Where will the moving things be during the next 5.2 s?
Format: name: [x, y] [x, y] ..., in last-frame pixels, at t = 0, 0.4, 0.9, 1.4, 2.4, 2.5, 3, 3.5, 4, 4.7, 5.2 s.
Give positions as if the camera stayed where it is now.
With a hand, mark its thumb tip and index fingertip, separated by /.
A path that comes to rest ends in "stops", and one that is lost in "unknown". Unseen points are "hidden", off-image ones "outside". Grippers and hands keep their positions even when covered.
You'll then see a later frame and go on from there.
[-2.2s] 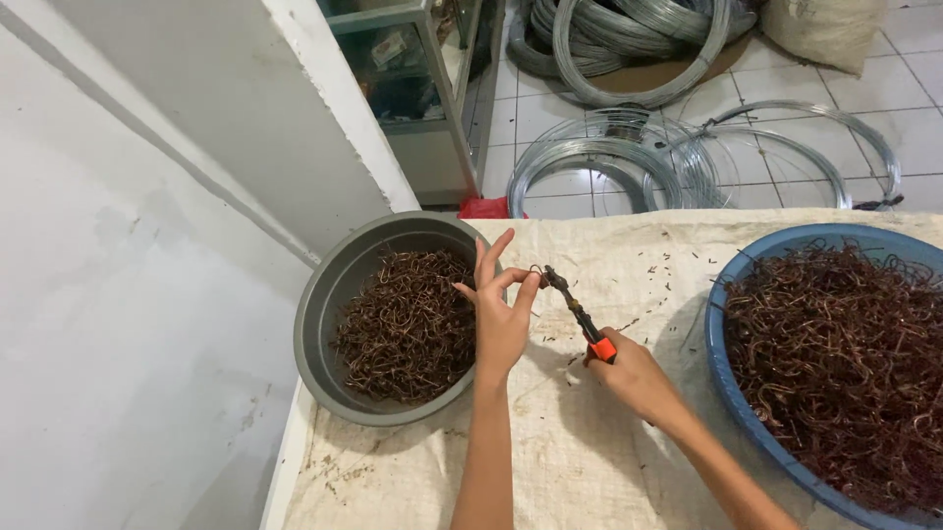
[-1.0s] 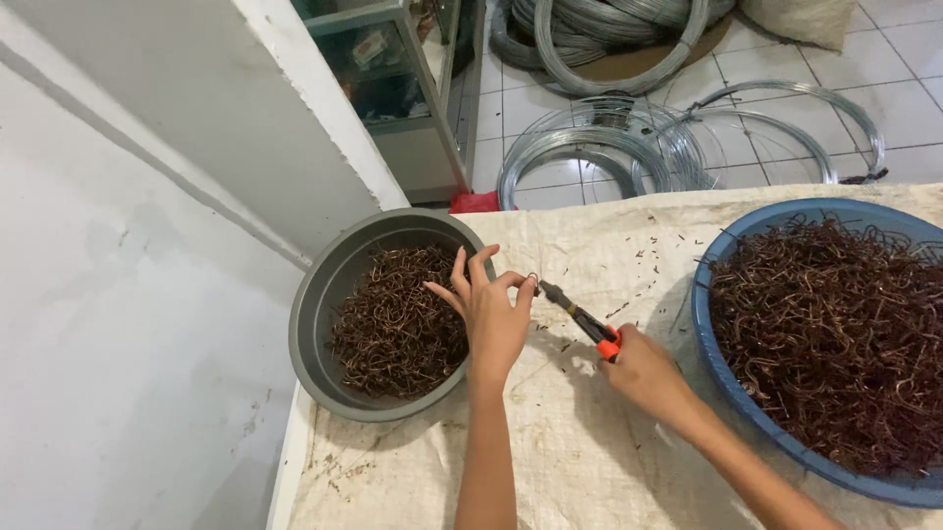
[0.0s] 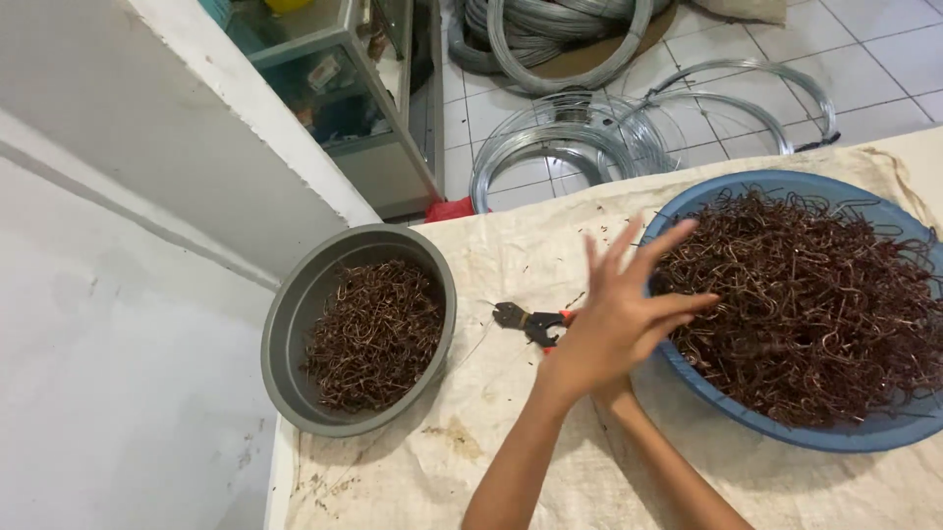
black and orange wire cutters: [556, 328] [556, 328] [556, 328] [556, 328] [556, 328] [556, 328] [556, 328] [556, 328] [556, 328] [558, 331] [559, 305]
small bent rusty wire piece: hidden hidden hidden hidden hidden hidden hidden [384, 343] [423, 307] [495, 283] [465, 285]
left hand: [693, 318]/[709, 307] [443, 314]/[434, 301] [377, 350]/[364, 343] [365, 353]/[352, 351] [369, 348]/[355, 339] [366, 344]/[354, 337] [377, 347]/[374, 344] [376, 348]/[382, 349] [415, 312]/[412, 310] [491, 297]/[484, 300] [465, 296]/[456, 298]
right hand: [571, 329]/[569, 317] [498, 330]/[494, 316] [399, 343]/[406, 322] [380, 326]/[380, 324] [399, 331]/[390, 316] [395, 329]/[391, 318] [386, 344]/[382, 331] [396, 352]/[392, 349] [425, 316]/[428, 315] [594, 383]/[595, 314] [567, 339]/[589, 313]

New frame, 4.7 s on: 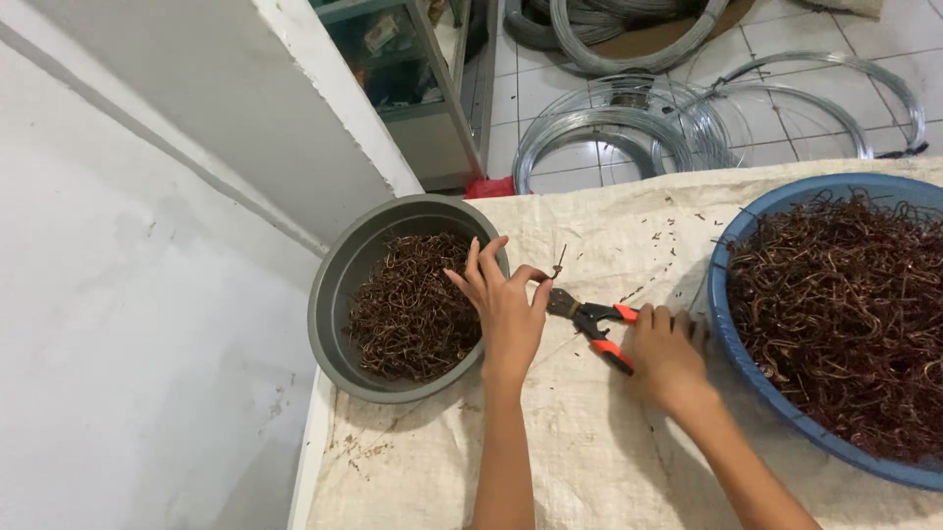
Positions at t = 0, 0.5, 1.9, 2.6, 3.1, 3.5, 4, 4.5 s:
black and orange wire cutters: [606, 325] [612, 299] [613, 318] [614, 323] [612, 330] [607, 342] [611, 338] [615, 312]
small bent rusty wire piece: [557, 268] [526, 267] [544, 271] [548, 273] [581, 255] [576, 264] [556, 251] [556, 248]
left hand: [551, 283]/[543, 284] [525, 278]/[516, 279] [540, 288]/[535, 292] [549, 289]/[538, 289] [556, 276]/[552, 244] [551, 272]/[547, 270] [538, 268]/[530, 270] [539, 265]/[529, 268]
right hand: [640, 383]/[649, 313] [619, 334]/[645, 310] [628, 350]/[631, 321] [592, 339]/[632, 344] [619, 385]/[609, 377] [628, 399]/[602, 390] [618, 391]/[621, 380] [609, 348]/[641, 314]

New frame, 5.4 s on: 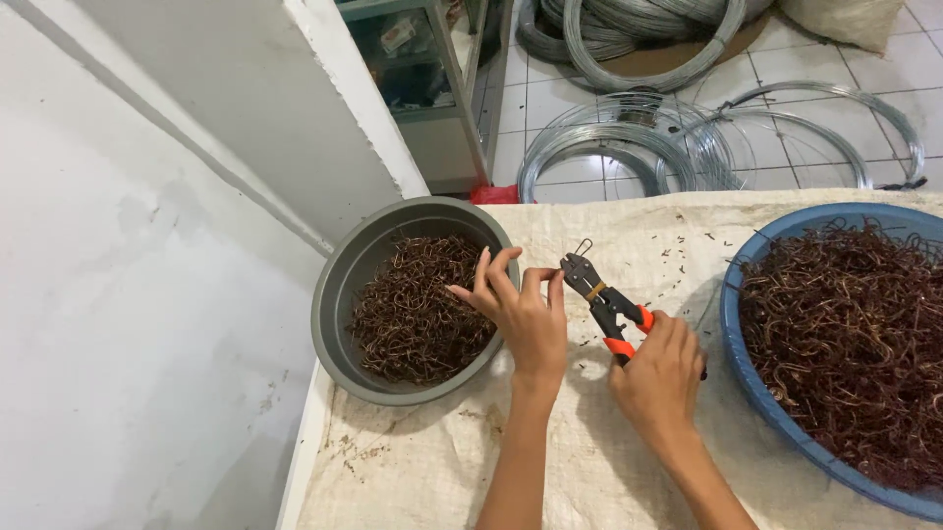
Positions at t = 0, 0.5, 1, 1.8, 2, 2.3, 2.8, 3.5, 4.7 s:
black and orange wire cutters: [620, 318] [615, 337] [620, 342] [617, 334] [608, 318] [607, 316] [614, 322] stops
small bent rusty wire piece: [575, 255] [574, 267] [584, 275] [580, 269] [561, 261] [556, 263] [571, 260] stops
left hand: [562, 271]/[551, 280] [568, 272]/[557, 263] [577, 287]/[569, 280] [575, 281]/[568, 274] [554, 280]/[549, 271] [553, 278]/[545, 271] [564, 271]/[561, 270] stops
right hand: [618, 362]/[654, 319] [612, 374]/[614, 365] [627, 389]/[620, 390] [599, 368]/[608, 370] [591, 352]/[602, 359] [599, 349]/[607, 356] [605, 353]/[613, 359] [608, 356]/[620, 355] [612, 353]/[624, 355]

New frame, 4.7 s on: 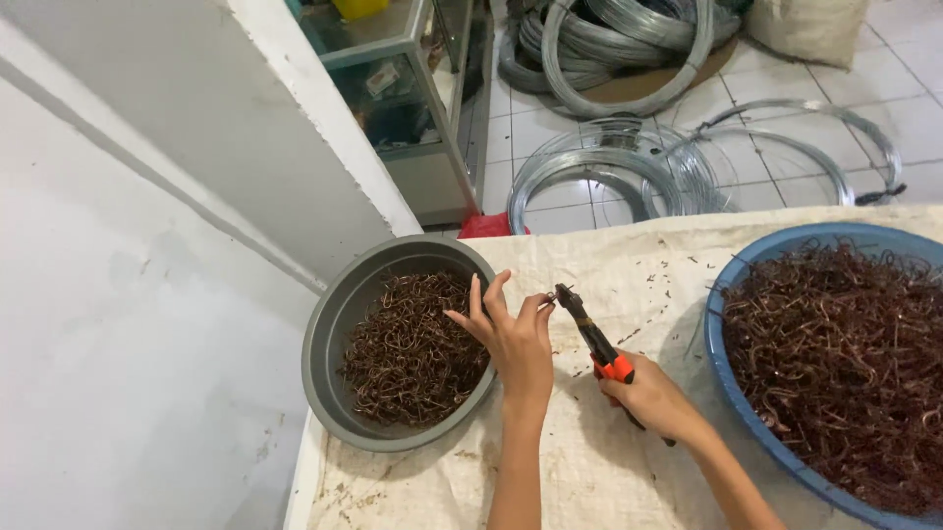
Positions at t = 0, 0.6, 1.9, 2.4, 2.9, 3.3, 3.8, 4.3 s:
right hand: [601, 384]/[614, 386] [604, 386]/[607, 383] [606, 394]/[608, 391] [607, 394]/[602, 390] [601, 390]/[601, 392] [599, 390]/[602, 393] [602, 392]/[607, 398] [608, 402]/[611, 404]

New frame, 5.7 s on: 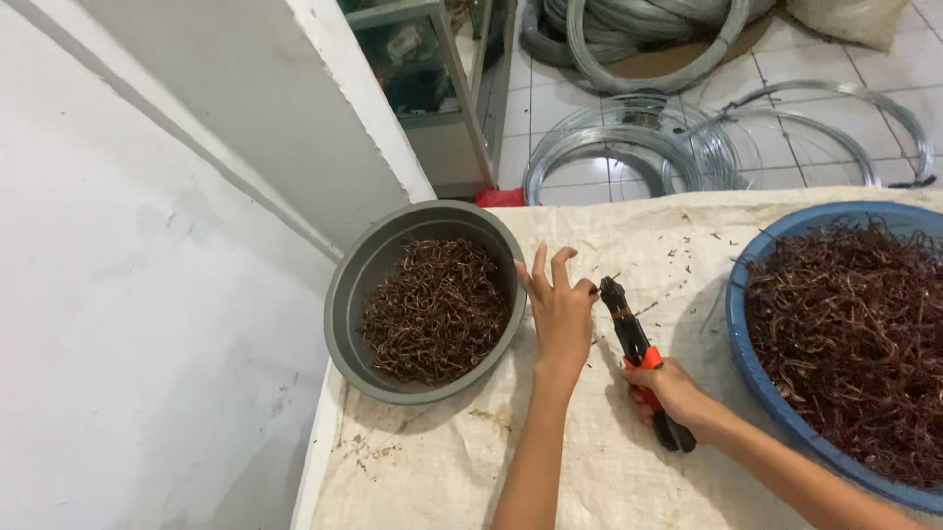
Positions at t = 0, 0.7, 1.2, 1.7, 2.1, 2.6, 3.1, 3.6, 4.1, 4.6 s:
small bent rusty wire piece: [601, 287] [583, 278] [588, 274] hidden hidden hidden hidden hidden hidden hidden
left hand: [593, 292]/[587, 298] [573, 299]/[570, 295] [587, 290]/[577, 286] [831, 314]/[826, 275] [548, 313]/[534, 294] [469, 331]/[454, 322] [454, 318]/[446, 315] [440, 306]/[435, 303] [436, 307]/[436, 312] [461, 316]/[454, 298]
right hand: [619, 372]/[639, 380] [630, 370]/[635, 383] [605, 374]/[644, 327] [637, 365]/[650, 318] [571, 348]/[568, 330] [494, 309]/[489, 299] [488, 305]/[482, 294] [478, 301]/[473, 285] [464, 300]/[469, 280] [478, 293]/[480, 297]

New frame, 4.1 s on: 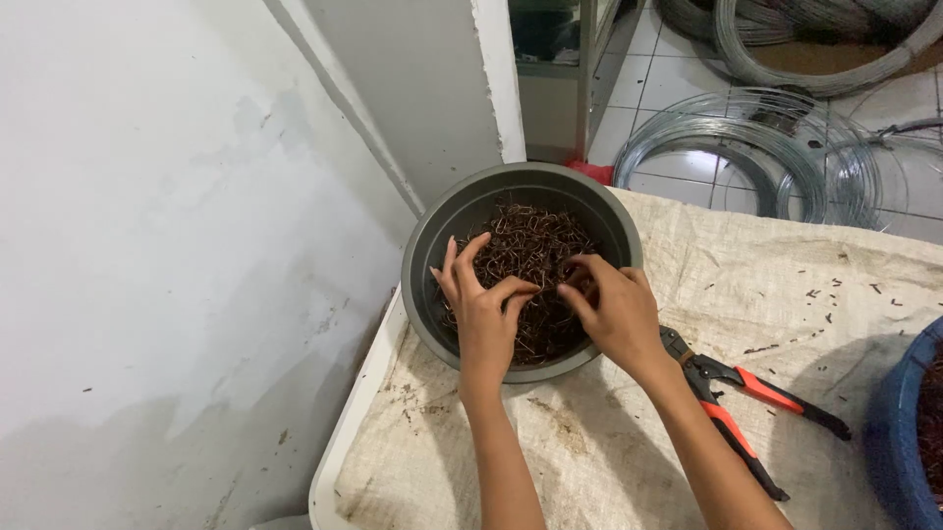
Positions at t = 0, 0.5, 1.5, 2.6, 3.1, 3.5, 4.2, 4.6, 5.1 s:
small bent rusty wire piece: hidden hidden hidden hidden [555, 291] [549, 299] [762, 332] [750, 336] [742, 345]
left hand: [534, 287]/[534, 294] [557, 304]/[557, 283] [509, 306]/[498, 305] [538, 291]/[530, 292] [548, 299]/[540, 298] [546, 298]/[537, 297] [753, 352]/[735, 340] [746, 356]/[731, 349] [732, 364]/[720, 354]
right hand: [561, 286]/[571, 265] [575, 281]/[574, 285] [567, 301]/[570, 290] [559, 288]/[550, 280] [560, 297]/[554, 273] [555, 312]/[554, 294] [761, 329]/[758, 315] [748, 339]/[740, 326] [745, 351]/[731, 343]

